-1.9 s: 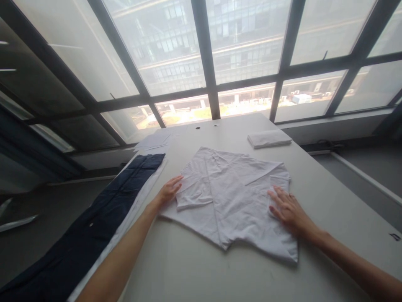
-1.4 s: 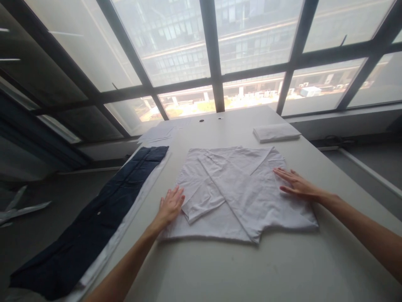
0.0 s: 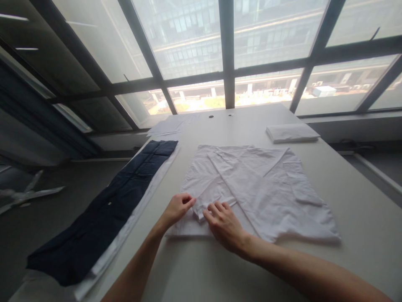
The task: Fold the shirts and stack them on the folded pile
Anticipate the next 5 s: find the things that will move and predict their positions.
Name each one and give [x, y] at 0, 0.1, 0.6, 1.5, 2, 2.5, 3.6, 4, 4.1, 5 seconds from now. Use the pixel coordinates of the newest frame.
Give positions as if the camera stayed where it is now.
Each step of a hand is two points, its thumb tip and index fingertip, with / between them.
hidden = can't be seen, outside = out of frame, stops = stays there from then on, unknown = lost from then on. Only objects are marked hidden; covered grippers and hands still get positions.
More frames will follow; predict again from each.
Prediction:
white shirt: [247, 188] [247, 188] [247, 188] [247, 191] [247, 191] [247, 189] [245, 176] [245, 176] [244, 176] [248, 176]
left hand: [197, 199]/[191, 207] [197, 199]/[191, 208] [197, 201]/[191, 209] [187, 205]/[203, 202] [174, 239]/[181, 223] [170, 219]/[174, 219] [190, 176]/[190, 176] [190, 174]/[189, 175] [191, 174]/[190, 174] [201, 192]/[201, 179]
right hand: [209, 219]/[207, 218] [210, 217]/[208, 217] [210, 219]/[210, 219] [271, 223]/[261, 219] [329, 243]/[320, 224] [327, 226]/[323, 224] [297, 181]/[295, 183] [299, 181]/[297, 183] [299, 183]/[297, 184] [243, 208]/[236, 191]

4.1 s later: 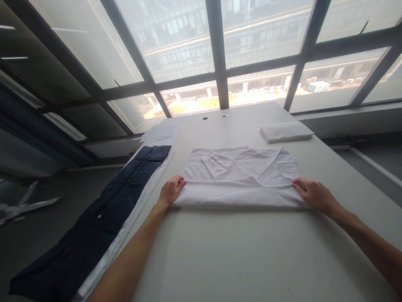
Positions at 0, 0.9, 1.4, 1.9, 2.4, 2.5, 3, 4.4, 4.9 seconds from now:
left hand: [184, 180]/[184, 180] [195, 198]/[195, 185] [227, 196]/[231, 184] [227, 196]/[230, 184] [227, 197]/[230, 184] [227, 197]/[230, 183] [221, 196]/[218, 181] [236, 198]/[238, 184] [235, 197]/[238, 184]
right hand: [295, 184]/[294, 185] [239, 214]/[231, 196] [246, 196]/[237, 189] [246, 197]/[244, 182] [246, 197]/[244, 181] [246, 198]/[244, 181] [246, 198]/[245, 182] [245, 197]/[243, 181] [300, 175]/[291, 162]

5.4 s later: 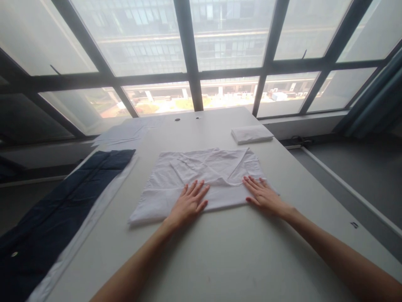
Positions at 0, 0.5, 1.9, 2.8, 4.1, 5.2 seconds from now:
left hand: [206, 202]/[209, 187] [206, 202]/[209, 188] [207, 203]/[207, 186] [158, 208]/[154, 194] [180, 220]/[184, 201] [165, 212]/[169, 207]
right hand: [246, 199]/[242, 181] [247, 178]/[248, 163] [217, 202]/[211, 189] [216, 205]/[211, 189] [227, 190]/[216, 186] [246, 200]/[242, 203]

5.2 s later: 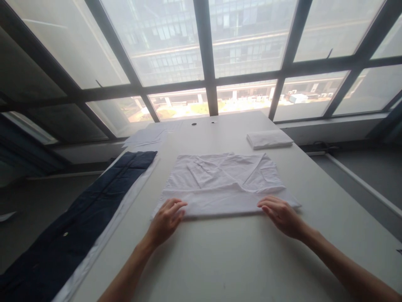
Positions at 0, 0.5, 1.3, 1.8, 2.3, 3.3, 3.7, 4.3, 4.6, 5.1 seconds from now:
white shirt: [224, 185] [224, 188] [225, 195] stops
left hand: [183, 211]/[187, 206] [185, 217]/[191, 216] [189, 208]/[201, 205] [178, 203]/[191, 201] [169, 203]/[183, 202] [148, 202]/[153, 196] [148, 202]/[153, 196] [148, 202]/[153, 196] [155, 192]/[160, 188] [232, 158]/[235, 157]
right hand: [264, 207]/[259, 210] [259, 216]/[264, 223] [269, 197]/[249, 208] [271, 190]/[254, 202] [290, 181]/[276, 185] [305, 178]/[295, 173] [304, 178]/[294, 174] [303, 179]/[294, 174] [303, 173]/[294, 168] [253, 158]/[247, 157]

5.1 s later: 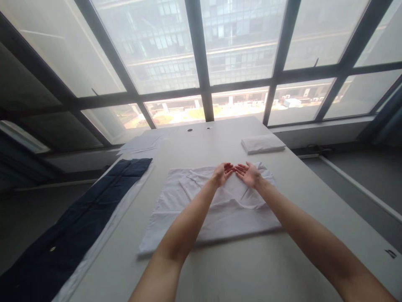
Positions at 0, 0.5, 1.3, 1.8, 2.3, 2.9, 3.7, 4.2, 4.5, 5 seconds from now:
left hand: [227, 164]/[229, 162] [221, 161]/[223, 160] [175, 169]/[177, 169] [164, 177]/[167, 177] [162, 208]/[166, 206] [182, 189]/[186, 181] [172, 192]/[171, 184] [158, 205]/[159, 207] [162, 211]/[158, 213] [159, 205]/[156, 211]
right hand: [247, 162]/[242, 162] [267, 152]/[263, 153] [250, 166]/[248, 167] [255, 169]/[253, 171] [261, 182]/[258, 185] [250, 180]/[244, 180] [233, 186]/[232, 176] unknown

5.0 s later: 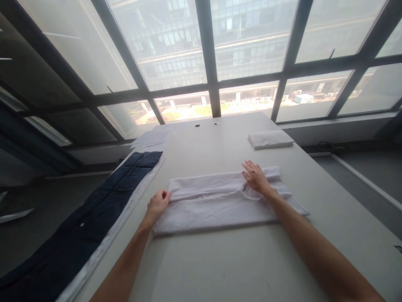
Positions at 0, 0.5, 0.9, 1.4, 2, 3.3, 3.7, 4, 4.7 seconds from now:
left hand: [169, 194]/[167, 198] [170, 194]/[168, 192] [173, 195]/[176, 192] [174, 197]/[176, 197] [240, 196]/[241, 193] [240, 194]/[244, 190] [240, 191]/[243, 191] [242, 195]/[245, 185] [240, 193]/[244, 187]
right hand: [244, 173]/[242, 165] [266, 173]/[263, 169] [269, 181]/[266, 180] [269, 180]/[267, 182] [247, 193]/[239, 194] [266, 178]/[263, 176] [267, 181]/[266, 185] [262, 181]/[259, 181] [283, 160]/[271, 156]

